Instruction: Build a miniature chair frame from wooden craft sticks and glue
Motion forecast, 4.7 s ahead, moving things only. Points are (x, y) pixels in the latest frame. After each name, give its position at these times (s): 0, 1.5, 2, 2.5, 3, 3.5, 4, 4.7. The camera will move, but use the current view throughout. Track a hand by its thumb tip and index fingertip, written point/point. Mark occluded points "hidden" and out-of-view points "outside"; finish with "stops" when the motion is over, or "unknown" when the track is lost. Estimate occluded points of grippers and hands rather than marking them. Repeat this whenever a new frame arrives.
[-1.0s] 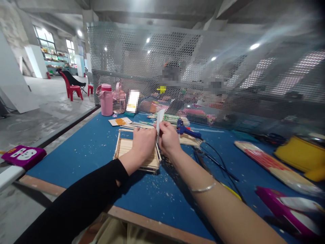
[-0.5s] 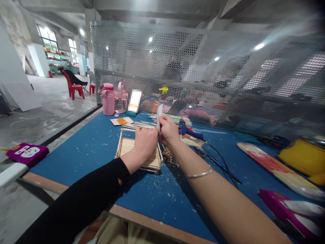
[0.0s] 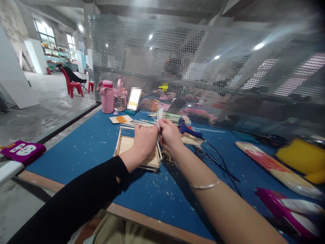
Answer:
small white sandpaper sheet: (159, 117) (157, 117) (159, 117) (174, 128) (171, 135) (164, 133) (160, 127) (159, 124)
left hand: (155, 130)/(155, 134) (154, 131)/(155, 133) (155, 132)/(156, 135) (162, 134)/(159, 137) (162, 132)/(160, 133) (154, 133)/(153, 136) stops
right hand: (156, 118)/(159, 120) (154, 116)/(158, 118) (158, 114)/(159, 116) (177, 122)/(171, 120) (172, 130)/(170, 131) (164, 133)/(165, 137) (159, 133)/(161, 135) (157, 132)/(161, 136)

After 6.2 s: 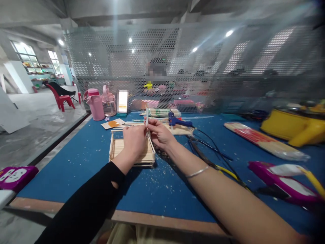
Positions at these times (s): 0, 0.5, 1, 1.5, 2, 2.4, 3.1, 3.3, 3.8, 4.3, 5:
small white sandpaper sheet: (148, 119) (148, 122) (144, 118) (144, 119) (147, 123) (147, 122) (169, 127) (167, 127) (157, 126) (146, 119) (149, 123)
right hand: (147, 128)/(151, 126) (147, 128)/(151, 128) (145, 127)/(149, 124) (144, 126)/(149, 125) (145, 129)/(149, 127) (145, 128)/(148, 127) (171, 119)/(166, 122) (170, 120)/(165, 123) (156, 128)/(157, 127) (149, 129)/(151, 126) (149, 129)/(151, 126)

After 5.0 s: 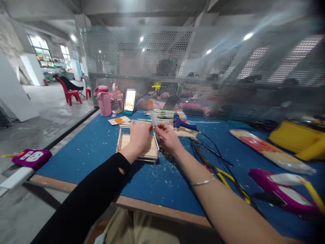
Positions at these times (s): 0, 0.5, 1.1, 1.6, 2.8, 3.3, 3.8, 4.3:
small white sandpaper sheet: (154, 121) (151, 118) (154, 117) (152, 118) (151, 111) stops
right hand: (154, 126)/(155, 125) (153, 126)/(154, 126) (155, 123)/(155, 123) (153, 125)/(154, 124) (151, 115)/(153, 119) (149, 114)/(153, 119) (147, 114)/(152, 117) (148, 112)/(151, 115)

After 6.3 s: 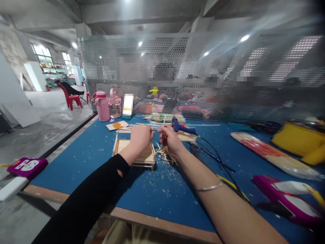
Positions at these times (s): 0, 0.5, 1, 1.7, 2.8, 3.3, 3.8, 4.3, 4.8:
small white sandpaper sheet: (164, 129) (162, 131) (159, 128) (151, 122) (151, 123) (154, 118) (152, 120) (151, 122) (153, 118)
left hand: (154, 132)/(149, 135) (151, 130)/(148, 134) (149, 135)/(150, 134) stops
right hand: (158, 126)/(160, 130) (161, 126)/(160, 130) (156, 130)/(158, 133) (151, 131)/(151, 130) (150, 128)/(151, 129) (152, 125)/(152, 125) unknown

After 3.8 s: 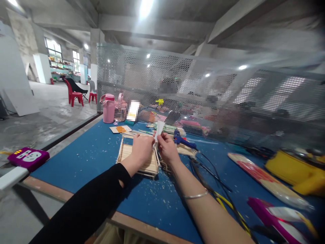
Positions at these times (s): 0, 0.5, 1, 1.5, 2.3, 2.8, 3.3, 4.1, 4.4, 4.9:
small white sandpaper sheet: (159, 129) (157, 131) (160, 127) (160, 130) (157, 132) (157, 132) (172, 134) (162, 135) (156, 137) (158, 134)
left hand: (153, 141)/(154, 146) (152, 141)/(153, 146) (152, 141)/(154, 146) (152, 141)/(153, 146) (152, 141)/(153, 144) (152, 142)/(153, 145) (153, 142)/(153, 147) (152, 141)/(151, 140) (151, 141)/(151, 142) (151, 141)/(151, 142)

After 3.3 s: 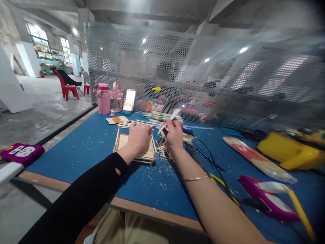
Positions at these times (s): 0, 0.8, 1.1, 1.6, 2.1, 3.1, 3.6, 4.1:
small white sandpaper sheet: (169, 121) (159, 122) (153, 125) (154, 121) (154, 120) (153, 119) (154, 120) (151, 121)
left hand: (150, 131)/(150, 135) (149, 129)/(148, 128) (148, 129)/(148, 130) stops
right hand: (167, 119)/(166, 124) (159, 126)/(159, 125) (154, 130)/(153, 128) (153, 130)/(155, 126) (152, 127)/(153, 126) (152, 128)/(154, 128) (152, 125)/(153, 127) (151, 125)/(154, 129)

